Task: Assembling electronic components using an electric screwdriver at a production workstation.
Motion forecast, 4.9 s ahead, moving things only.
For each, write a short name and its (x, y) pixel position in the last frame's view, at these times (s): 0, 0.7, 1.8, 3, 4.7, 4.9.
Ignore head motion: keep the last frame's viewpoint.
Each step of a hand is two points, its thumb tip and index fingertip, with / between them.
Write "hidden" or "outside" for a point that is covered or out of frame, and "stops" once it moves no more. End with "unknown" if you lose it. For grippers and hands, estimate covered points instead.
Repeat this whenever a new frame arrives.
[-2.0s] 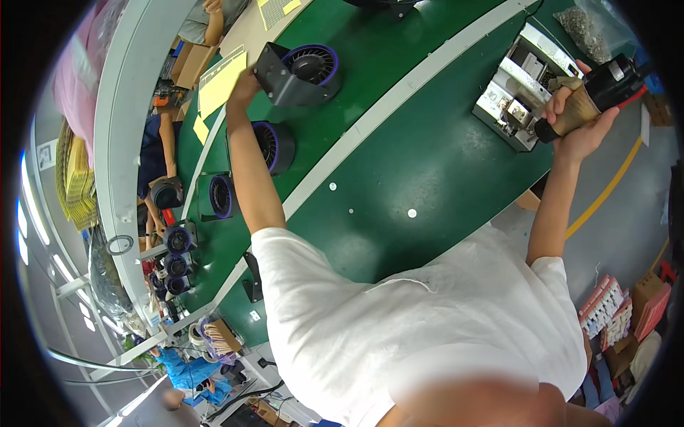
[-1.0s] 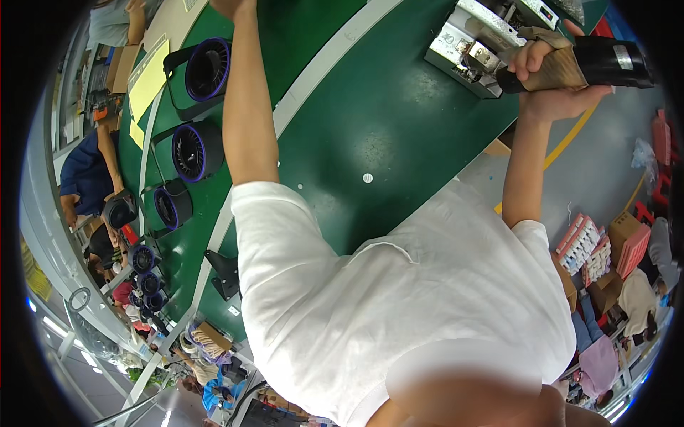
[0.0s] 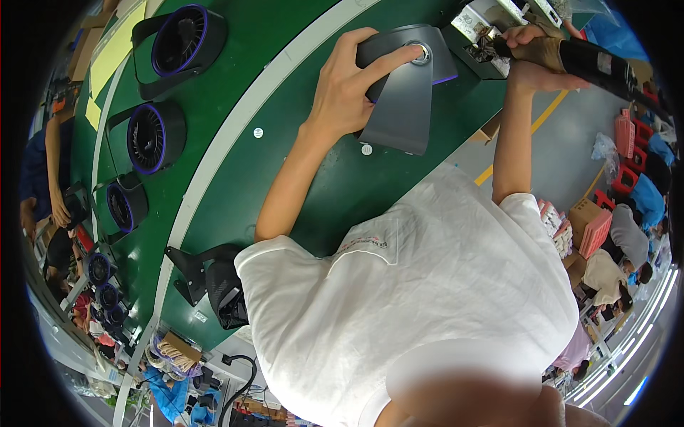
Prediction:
black electric screwdriver with taped grip: (572, 60) (565, 41) (578, 55) (575, 62) (588, 53) (583, 48)
black desk fan with purple rim: (404, 85) (405, 86) (420, 88) (403, 69) (349, 35) (274, 14)
left hand: (398, 84)/(421, 53) (399, 81)/(418, 42) (408, 72)/(403, 24) (375, 72)/(422, 100) (327, 35)/(351, 38) (245, 12)/(253, 13)

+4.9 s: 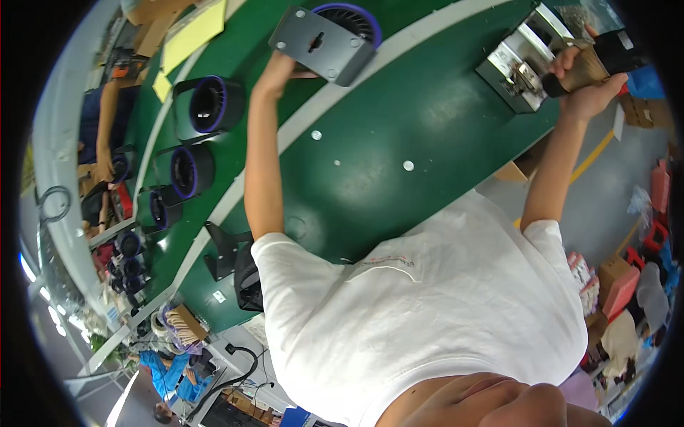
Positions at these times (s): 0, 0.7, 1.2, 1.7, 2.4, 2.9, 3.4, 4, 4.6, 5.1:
black electric screwdriver with taped grip: (590, 64) (584, 67) (591, 74) (580, 85) (584, 90) (577, 94) (576, 93) (578, 89) (545, 50) (514, 41)
black desk fan with purple rim: (328, 43) (247, 103) stops
black desk fan with purple rim: hidden outside outside (423, 94) (447, 115) (449, 113) (449, 114) (448, 114) (444, 109) (443, 109)
left hand: (304, 38)/(310, 40) outside outside (411, 79)/(423, 52) (434, 102)/(460, 83) (433, 105)/(460, 83) (432, 104)/(460, 84) (437, 107)/(458, 83) (433, 102)/(455, 74) (432, 102)/(457, 72)
right hand: (625, 77)/(574, 22) (579, 50)/(570, 28) (563, 60)/(578, 44) (544, 65)/(568, 56) (546, 68)/(573, 60) (539, 69)/(569, 62) (540, 68)/(567, 62) (542, 65)/(569, 56) (526, 14)/outside (467, 19)/outside

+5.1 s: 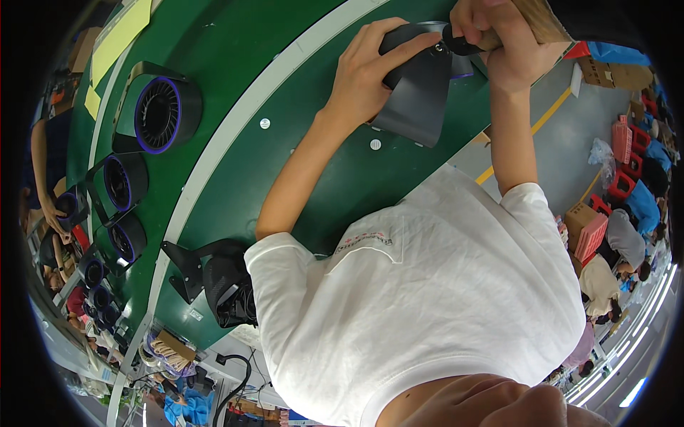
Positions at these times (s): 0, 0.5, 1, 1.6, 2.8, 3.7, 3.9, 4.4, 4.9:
black electric screwdriver with taped grip: (545, 23) (581, 61) (566, 60) (564, 58) (538, 26) outside outside outside outside
black desk fan with purple rim: (419, 80) (417, 82) (412, 64) (413, 67) (410, 63) (215, 22) stops
left hand: (403, 69)/(441, 38) (403, 59)/(399, 29) (385, 70)/(427, 96) (383, 70)/(428, 96) (391, 69)/(428, 92) (256, 75)/(253, 68) (418, 69)/(427, 51) unknown
right hand: outside (572, 30)/(587, 13) (532, 31)/(557, 27) (528, 28)/(550, 24) (492, 0)/outside outside outside outside outside

